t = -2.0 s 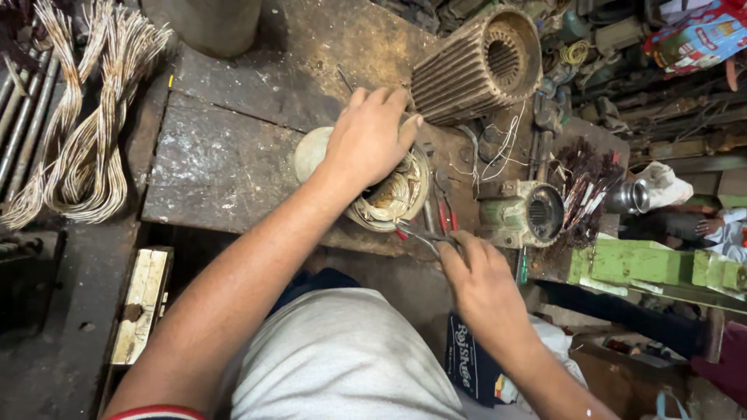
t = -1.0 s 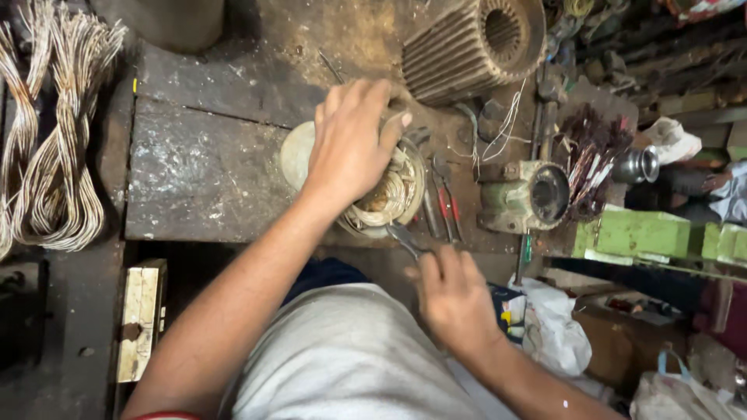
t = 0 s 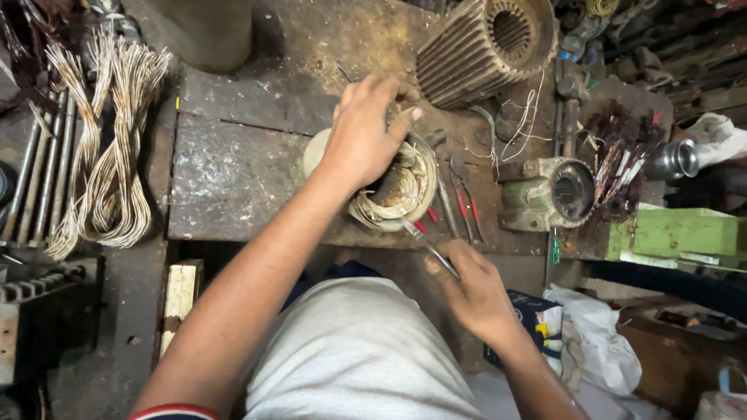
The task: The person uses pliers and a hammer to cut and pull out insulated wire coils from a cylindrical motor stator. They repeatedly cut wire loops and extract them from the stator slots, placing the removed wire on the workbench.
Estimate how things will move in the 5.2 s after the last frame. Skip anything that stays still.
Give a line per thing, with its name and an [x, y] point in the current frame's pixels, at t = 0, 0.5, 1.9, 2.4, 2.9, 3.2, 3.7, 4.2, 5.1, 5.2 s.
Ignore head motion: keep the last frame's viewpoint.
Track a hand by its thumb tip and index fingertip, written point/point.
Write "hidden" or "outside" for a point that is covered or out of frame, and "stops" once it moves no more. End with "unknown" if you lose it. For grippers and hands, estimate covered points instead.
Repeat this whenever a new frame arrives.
dark metal cutting pliers: [428, 246] [414, 233] [476, 198] [404, 188] [406, 193] [408, 198] [407, 185] [432, 168] [453, 193] [450, 189]
smooth pale stator with wire windings: [373, 178] [367, 176] [366, 176] [382, 195] [385, 192] [387, 191] [373, 192] [379, 181] [390, 198] [395, 200]
left hand: [416, 113]/[396, 79] [408, 115]/[402, 94] [394, 107]/[395, 94] [384, 102]/[361, 77] [388, 94]/[369, 68] [397, 90]/[371, 59] [395, 84]/[376, 62] [402, 82]/[379, 60] [401, 224]/[395, 151] [409, 220]/[397, 158]
right hand: [432, 265]/[437, 256] [421, 243]/[424, 255] [492, 217]/[443, 210] [466, 210]/[434, 190] [462, 218]/[421, 184] [465, 218]/[432, 188] [441, 183]/[416, 158] [432, 205]/[440, 206] [463, 214]/[469, 210] [458, 210]/[465, 204]

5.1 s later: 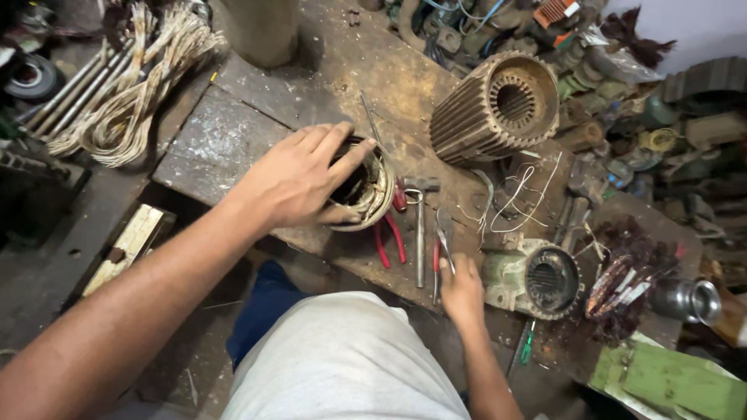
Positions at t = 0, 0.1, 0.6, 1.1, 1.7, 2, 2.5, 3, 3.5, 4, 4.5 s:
dark metal cutting pliers: [446, 245] [446, 241] [462, 221] stops
large red-handled pliers: [388, 231] [388, 231] [388, 231] [405, 247] [387, 256] [385, 223] [367, 225] [361, 200] [408, 292] [376, 242] [365, 200]
smooth pale stator with wire windings: [350, 183] [354, 186] [363, 189] [355, 200] [339, 194] [344, 178] [339, 142] [337, 156] [339, 171] [336, 162] [337, 163]
cream insulated wire coil: hidden hidden hidden hidden [340, 204] [343, 194] [348, 211] [334, 182] [350, 176] [368, 170] [348, 189]
left hand: [353, 214]/[367, 139] [361, 212]/[368, 148] [386, 202]/[375, 141] [396, 156]/[371, 144] [389, 124]/[370, 102] [389, 114]/[375, 92] [386, 91]/[374, 67] [377, 80]/[363, 61] [356, 194]/[358, 133] [356, 199]/[363, 167] [397, 119]/[392, 97]
right hand: [444, 262]/[452, 261] [441, 258]/[451, 256] [413, 242]/[424, 229] [404, 247]/[400, 253] [399, 274]/[378, 248] [388, 259]/[375, 253] [363, 245]/[389, 222] [358, 251]/[372, 230] [409, 321]/[399, 298] [390, 285]/[368, 256] [383, 253]/[367, 256]

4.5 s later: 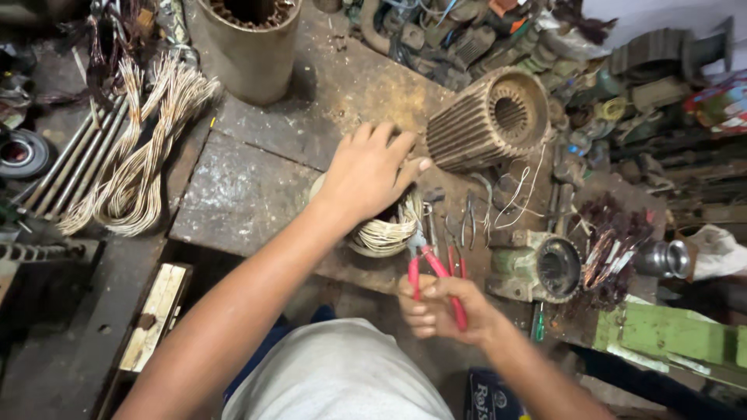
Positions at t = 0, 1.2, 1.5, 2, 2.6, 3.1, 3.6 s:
large red-handled pliers: [426, 262] [408, 252] [428, 272] [427, 269] [399, 268] [410, 269] [396, 271]
cream insulated wire coil: [388, 234] [368, 226] [382, 238] [381, 246] [366, 246] [390, 237] [373, 252]
left hand: [424, 163]/[412, 139] [397, 137]/[394, 107] [402, 147]/[398, 122] [401, 156]/[393, 132] [412, 140]/[405, 117] [407, 267]/[395, 252] [379, 283]/[360, 275]
right hand: [430, 289]/[413, 292] [408, 292]/[407, 273] [443, 306]/[398, 280] [425, 289]/[419, 295] [384, 261]/[381, 248] [412, 284]/[389, 286] [379, 273]/[378, 268]

